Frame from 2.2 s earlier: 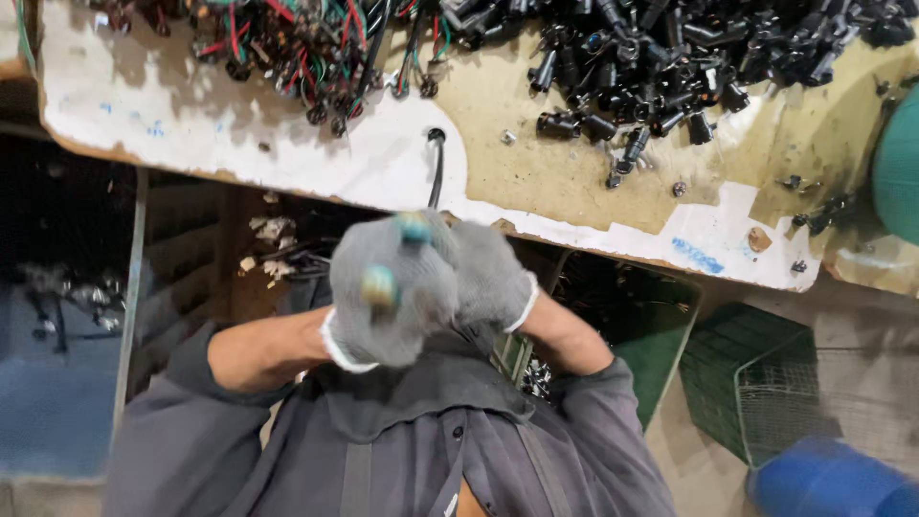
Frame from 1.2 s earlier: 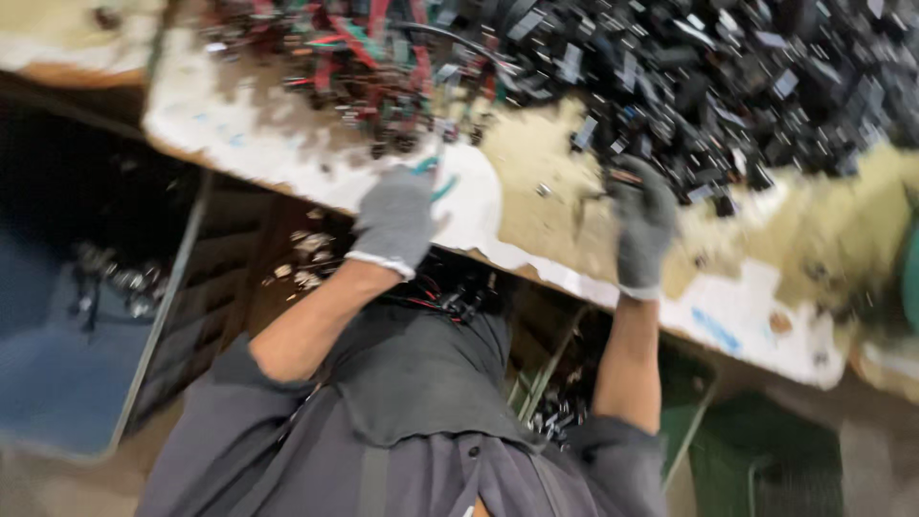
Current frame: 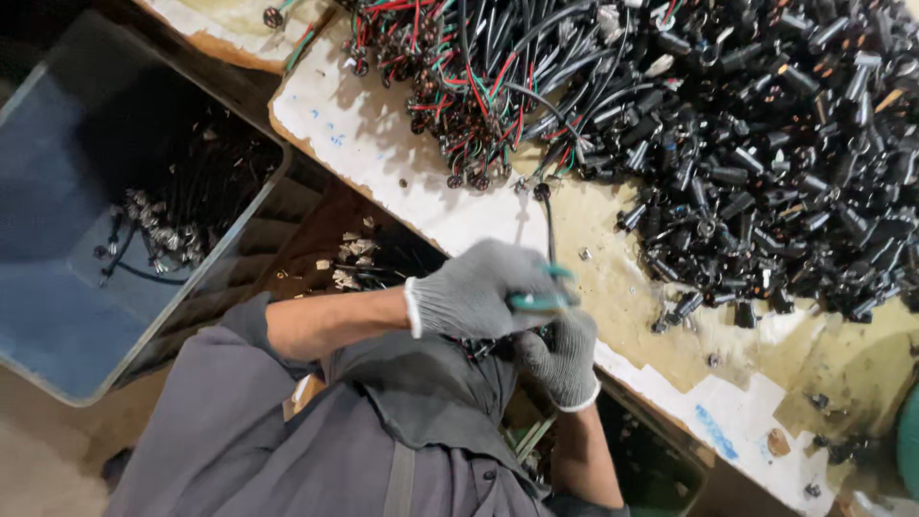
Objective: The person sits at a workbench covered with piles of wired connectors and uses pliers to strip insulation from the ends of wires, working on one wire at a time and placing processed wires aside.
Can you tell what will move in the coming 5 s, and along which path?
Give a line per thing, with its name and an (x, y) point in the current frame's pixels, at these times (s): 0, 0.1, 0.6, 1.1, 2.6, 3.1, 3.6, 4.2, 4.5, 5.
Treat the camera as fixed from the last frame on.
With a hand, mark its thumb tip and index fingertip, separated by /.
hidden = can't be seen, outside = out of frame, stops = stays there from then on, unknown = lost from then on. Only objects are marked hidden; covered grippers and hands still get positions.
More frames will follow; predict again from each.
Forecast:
teal-handled pliers: (537, 290) (485, 225) (555, 231) (536, 201) (534, 265) (527, 211) (517, 277) (546, 471) (598, 222) (510, 229)
black cable with red and green wires: hidden hidden hidden hidden (577, 256) (580, 270) (554, 269) (463, 271) hidden hidden
black cylindrical switch housing: hidden hidden hidden hidden (556, 322) (545, 318) (533, 329) hidden hidden hidden
left hand: (546, 326)/(565, 303) (535, 293)/(543, 270) (579, 244)/(593, 239) (561, 231)/(539, 207) (542, 306)/(542, 291) (556, 277)/(566, 260) (528, 315)/(513, 297) (569, 388)/(562, 372) (598, 232)/(596, 221) (532, 229)/(525, 222)
right hand: (512, 321)/(526, 306) (500, 326)/(524, 317) (464, 360)/(467, 337) (596, 155)/(596, 150) (526, 323)/(551, 306) (522, 317)/(540, 315) (507, 328)/(520, 305) (458, 349)/(470, 327) (495, 337)/(501, 325) (599, 247)/(628, 230)

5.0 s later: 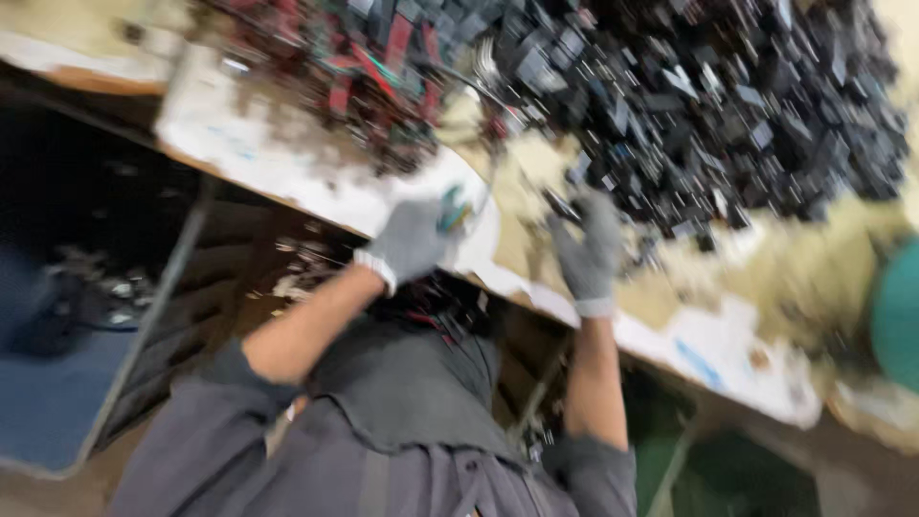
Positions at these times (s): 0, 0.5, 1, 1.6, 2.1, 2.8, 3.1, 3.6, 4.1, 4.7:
teal-handled pliers: (452, 211) (435, 210) (429, 197) (461, 268) (526, 346) (461, 210) (532, 165) (480, 211) (448, 207) (467, 217)
black cable with red and green wires: (488, 180) (475, 171) (474, 180) (487, 222) (394, 280) hidden hidden hidden hidden hidden
black cable with red and green wires: hidden hidden hidden hidden hidden hidden hidden (480, 162) (499, 179) (501, 174)
black cylindrical switch housing: (563, 207) (573, 252) (515, 281) (491, 312) hidden hidden hidden hidden hidden hidden
black cylindrical switch housing: hidden hidden hidden hidden hidden hidden (631, 227) (528, 213) (548, 240) (520, 271)
left hand: (474, 206)/(466, 200) (429, 205)/(416, 201) (447, 223)/(451, 213) (479, 306)/(493, 280) (508, 363)/(519, 346) (493, 216)/(474, 208) (526, 172)/(523, 171) (495, 215)/(483, 194) (461, 229)/(470, 204) (464, 224)/(476, 210)
right hand: (546, 209)/(570, 187) (610, 255)/(576, 231) (490, 276)/(505, 269) (452, 319)/(463, 275) (433, 363)/(438, 347) (563, 154)/(591, 135) (683, 221)/(652, 200) (499, 199)/(524, 195) (524, 228)/(539, 228) (498, 264)/(511, 263)

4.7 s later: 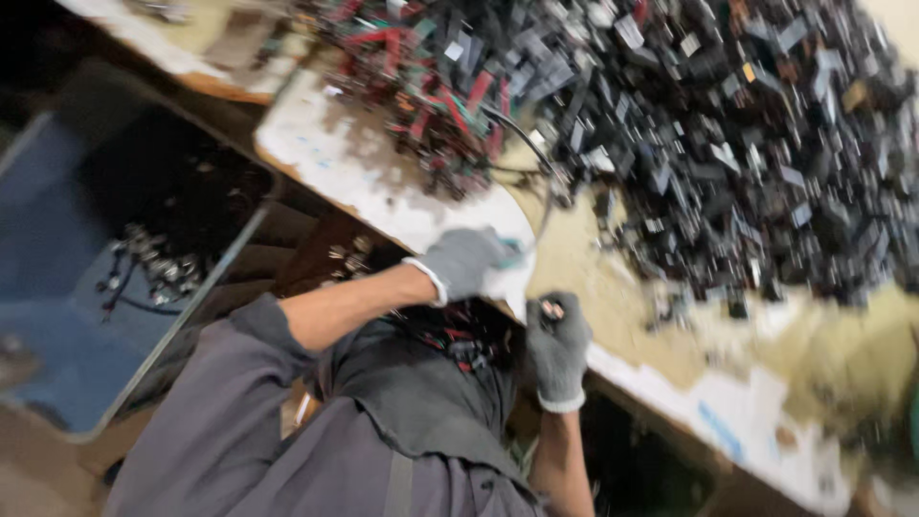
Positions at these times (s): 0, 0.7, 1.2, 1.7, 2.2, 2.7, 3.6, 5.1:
teal-handled pliers: (507, 253) (509, 296) (461, 505) (526, 245) (550, 217) (513, 250) (523, 290) (530, 290)
black cable with red and green wires: (546, 218) (559, 282) (452, 299) hidden hidden hidden hidden hidden
black cable with red and green wires: hidden hidden hidden hidden (577, 146) (546, 208) (568, 272) hidden
black cylindrical switch housing: (551, 312) (523, 342) hidden hidden hidden hidden hidden hidden
black cylindrical switch housing: hidden hidden hidden (616, 208) (655, 247) (557, 324) (542, 343) hidden
left hand: (504, 259)/(517, 248) (514, 324)/(543, 298) (487, 454)/(500, 457) (531, 266)/(515, 243) (564, 221)/(549, 214) (506, 277)/(499, 257) (539, 336)/(530, 315) (527, 334)/(517, 319)
right hand: (530, 301)/(544, 302) (487, 353)/(501, 315) (458, 377)/(458, 364) (596, 193)/(622, 191) (662, 237)/(666, 225) (542, 322)/(553, 317) (511, 358)/(518, 319) (526, 325)/(532, 310)

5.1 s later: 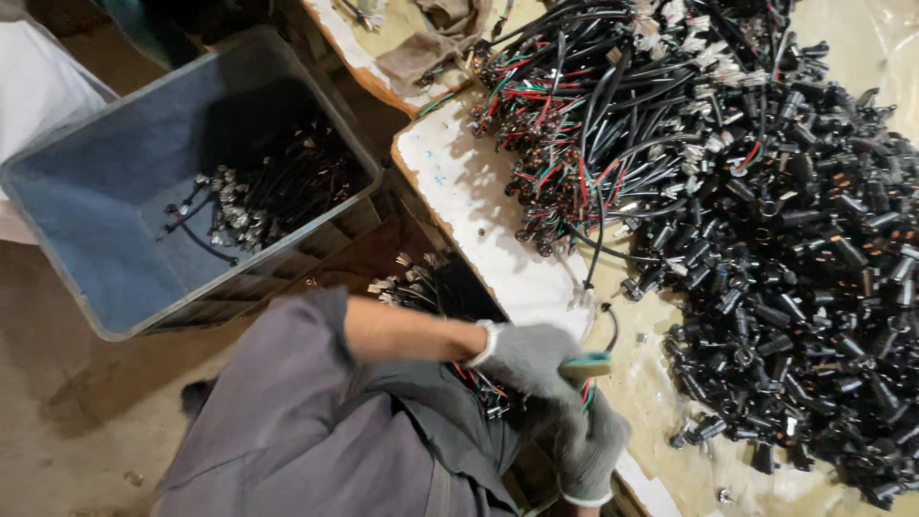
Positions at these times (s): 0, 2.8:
teal-handled pliers: (583, 366) (637, 171)
left hand: (569, 406)/(559, 388) (641, 200)/(634, 167)

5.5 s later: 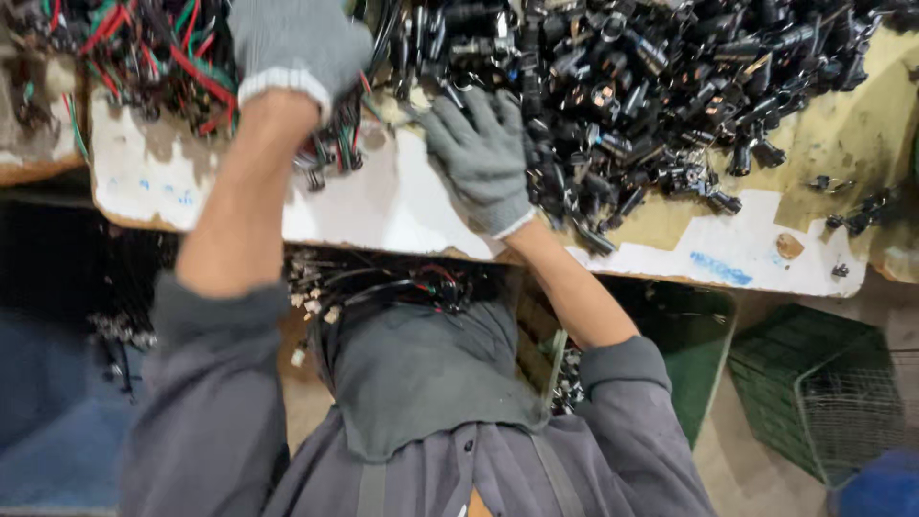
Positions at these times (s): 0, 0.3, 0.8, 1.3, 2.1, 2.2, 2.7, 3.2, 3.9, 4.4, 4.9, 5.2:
teal-handled pliers: hidden (424, 67) hidden hidden (430, 212) (438, 210) (426, 206) (422, 241) (417, 296) (335, 326) (344, 237) (376, 222)
black cable with red and green wires: hidden hidden hidden hidden hidden hidden (432, 153) (452, 180) (458, 227) (441, 236) hidden hidden
black cable with red and green wires: hidden hidden hidden hidden hidden hidden hidden (361, 194) (361, 194) (361, 194) (364, 207) (389, 182)
black cylindrical switch housing: hidden hidden hidden (547, 186) (511, 250) (508, 255) (490, 247) (482, 250) (469, 322) (450, 335) hidden hidden
left hand: (363, 22)/(344, 16) (456, 94)/(422, 70) unknown
right hand: (420, 144)/(417, 99) (451, 156)/(463, 124) (448, 164)/(470, 143) (522, 202)/(537, 173) (470, 270)/(476, 268) (473, 262)/(477, 260) (455, 237)/(458, 227) (432, 228)/(433, 207) (437, 350)/(441, 293) (426, 341)/(440, 315) (431, 351)/(428, 323) (496, 212)/(488, 185)

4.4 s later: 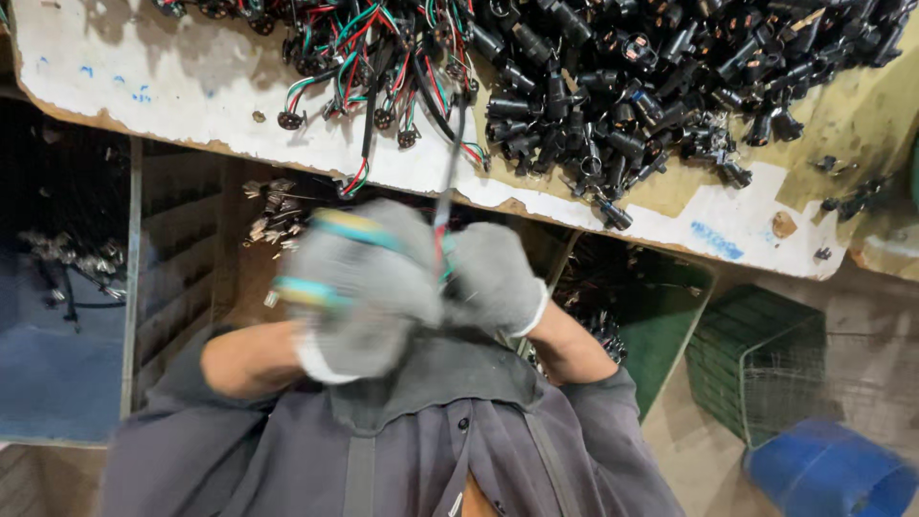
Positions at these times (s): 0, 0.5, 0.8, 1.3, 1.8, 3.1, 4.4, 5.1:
teal-handled pliers: (333, 261) (342, 163) (378, 150) (406, 154) (395, 178) (456, 160) (397, 139) (418, 157)
black cable with red and green wires: (369, 126) (365, 132) (394, 107) (414, 148) (434, 190) (322, 172) stops
black cylindrical switch housing: hidden hidden hidden (555, 118) (479, 224) hidden hidden hidden
left hand: (443, 301)/(441, 306) (368, 181)/(347, 160) (406, 175)/(390, 171) (407, 165)/(416, 151) (438, 220)/(447, 194) (479, 192)/(470, 165) (426, 184)/(433, 149) (445, 197)/(454, 153)
right hand: (424, 288)/(442, 262) (429, 299)/(429, 269) (512, 156)/(508, 123) (561, 113)/(567, 91) (442, 228)/(462, 188) (487, 229)/(496, 197) (447, 220)/(474, 185) (457, 207)/(457, 153)

